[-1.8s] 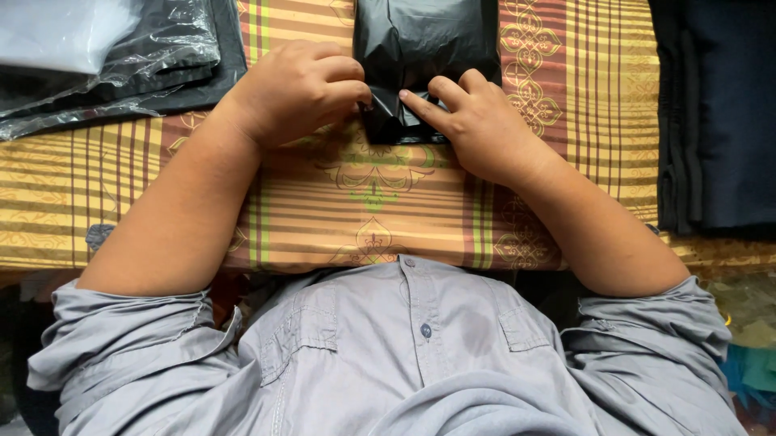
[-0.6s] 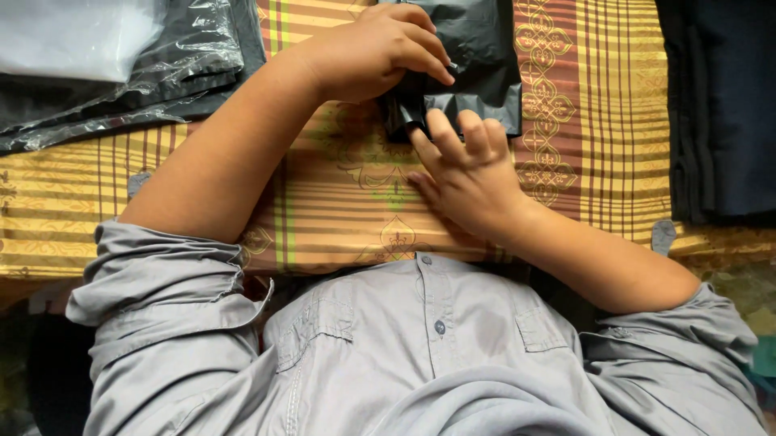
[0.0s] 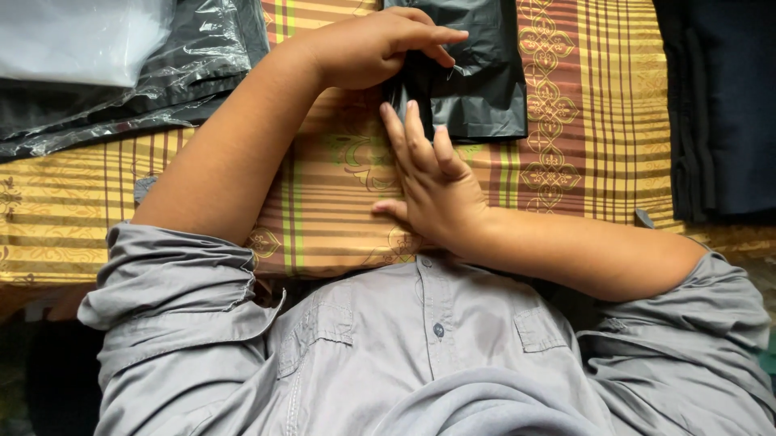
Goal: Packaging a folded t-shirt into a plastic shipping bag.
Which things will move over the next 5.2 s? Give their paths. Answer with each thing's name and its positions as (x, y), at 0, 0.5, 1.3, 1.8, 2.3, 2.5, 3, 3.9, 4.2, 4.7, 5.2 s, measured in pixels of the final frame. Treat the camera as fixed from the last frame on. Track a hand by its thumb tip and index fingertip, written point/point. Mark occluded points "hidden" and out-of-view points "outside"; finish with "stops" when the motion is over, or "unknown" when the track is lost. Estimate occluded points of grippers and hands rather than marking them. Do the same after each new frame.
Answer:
black plastic shipping bag: (458, 65) (449, 67) (425, 56) (423, 52) stops
left hand: (389, 57)/(468, 37) (402, 74)/(457, 61) (463, 142)/(470, 103) (473, 157)/(472, 107) (459, 158)/(464, 113) (453, 151)/(462, 110) (459, 140)/(455, 116) (455, 126)/(470, 94) (460, 120)/(443, 115) (452, 119)/(438, 114) (444, 116)/(438, 113)
right hand: (371, 207)/(388, 116) (456, 112)/(467, 109) (482, 94)/(499, 89) (500, 117)/(485, 107) (487, 88)/(479, 89) (478, 85)/(473, 80) (490, 81)/(481, 78) (473, 74)/(477, 75) (469, 79)/(476, 76) (477, 68)/(501, 64) (477, 82)/(490, 68)

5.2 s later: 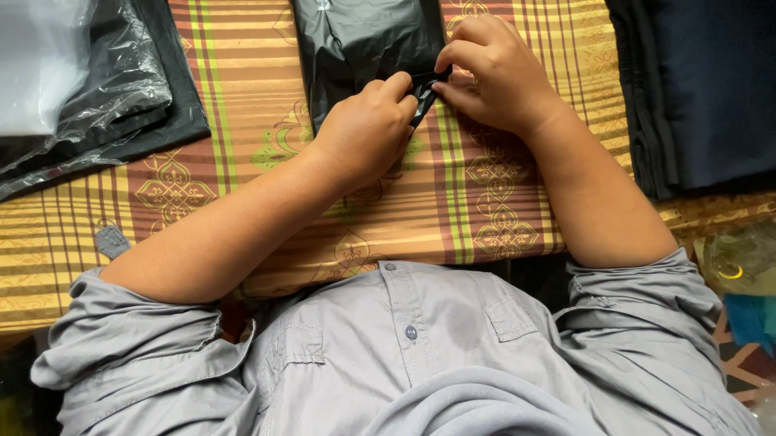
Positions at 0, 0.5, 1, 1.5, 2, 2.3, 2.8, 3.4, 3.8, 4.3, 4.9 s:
left hand: (405, 121)/(399, 119) (351, 112)/(367, 105) (328, 116)/(330, 116) (335, 117)/(346, 111) (347, 91)/(355, 87) (345, 105)/(370, 84) (335, 90)/(349, 81) (358, 115)/(344, 106) (357, 116)/(366, 89) (368, 128)/(399, 116) (379, 128)/(390, 126)
right hand: (434, 84)/(442, 70) (457, 93)/(447, 92) (459, 107)/(440, 109) (444, 111)/(430, 111) (430, 88)/(421, 74) (440, 113)/(417, 106) (433, 122)/(419, 122) (430, 119)/(423, 122) (426, 115)/(415, 116) (424, 102)/(413, 86) (412, 78)/(413, 94)

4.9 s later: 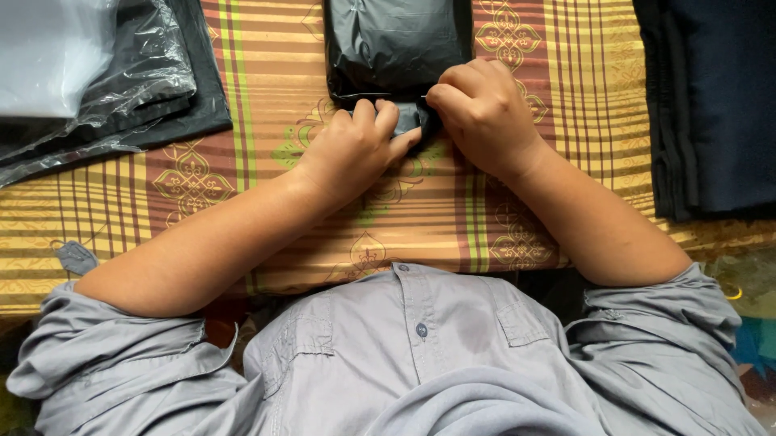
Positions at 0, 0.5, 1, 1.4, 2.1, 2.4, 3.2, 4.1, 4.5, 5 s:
left hand: (400, 133)/(410, 131) (391, 131)/(406, 125) (380, 131)/(362, 123) (361, 132)/(365, 115) (371, 102)/(367, 101) (370, 102)/(366, 99) (376, 112)/(381, 105) (390, 104)/(383, 98) (379, 119)/(366, 105) (363, 137)/(351, 123)
right hand: (438, 86)/(437, 102) (440, 94)/(442, 103) (438, 94)/(435, 100) (431, 111)/(443, 110) (436, 138)/(430, 98) (436, 107)/(434, 100) (443, 124)/(446, 112) (449, 109)/(453, 111) stops

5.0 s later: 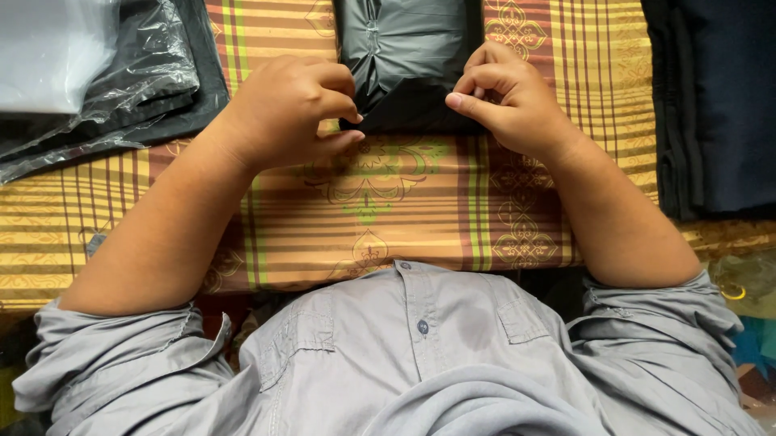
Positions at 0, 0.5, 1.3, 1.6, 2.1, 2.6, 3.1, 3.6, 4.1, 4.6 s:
left hand: (364, 134)/(353, 120) (399, 102)/(386, 96) (392, 99)/(381, 101) (392, 99)/(381, 104) (388, 97)/(389, 96) (394, 101)/(396, 95) (393, 116)/(397, 93) (395, 110)/(401, 95) (393, 110)/(402, 99) (396, 123)/(399, 104)
right hand: (448, 99)/(454, 104) (447, 99)/(456, 106) (436, 104)/(445, 107) (433, 105)/(443, 106) (434, 105)/(444, 105) (435, 107)/(431, 103) (426, 128)/(427, 94) (430, 130)/(428, 94) (431, 131)/(427, 97) (437, 126)/(434, 100)

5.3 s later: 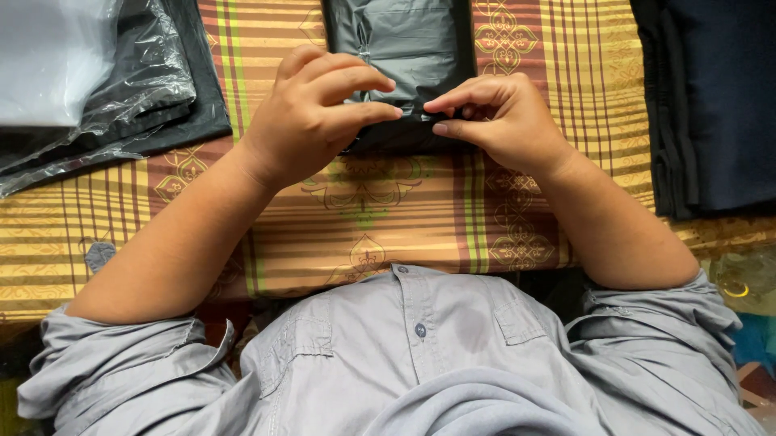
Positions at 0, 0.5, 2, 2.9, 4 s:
left hand: (377, 107)/(395, 114) (373, 109)/(390, 114) (391, 115)/(386, 117) (388, 114)/(389, 104) (390, 132)/(389, 121)
right hand: (432, 131)/(429, 105) (432, 126)/(429, 105) (430, 119)/(431, 114) (431, 108)/(428, 107) (428, 110)/(429, 101)

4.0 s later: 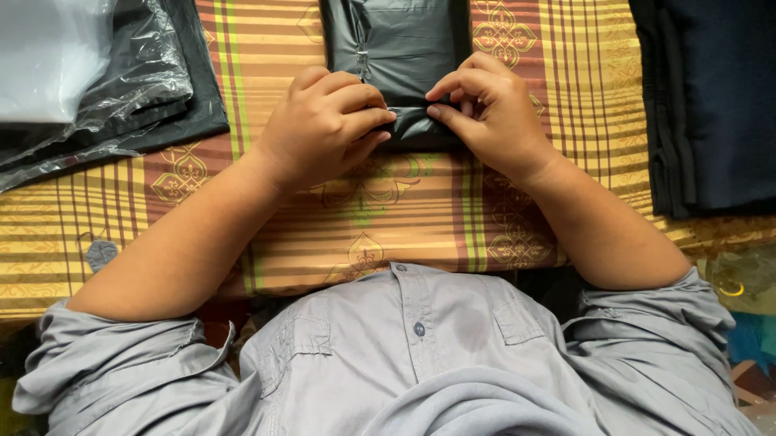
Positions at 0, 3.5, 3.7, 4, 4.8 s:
black plastic shipping bag: (398, 68) (409, 38) (409, 45) (400, 58) (397, 64)

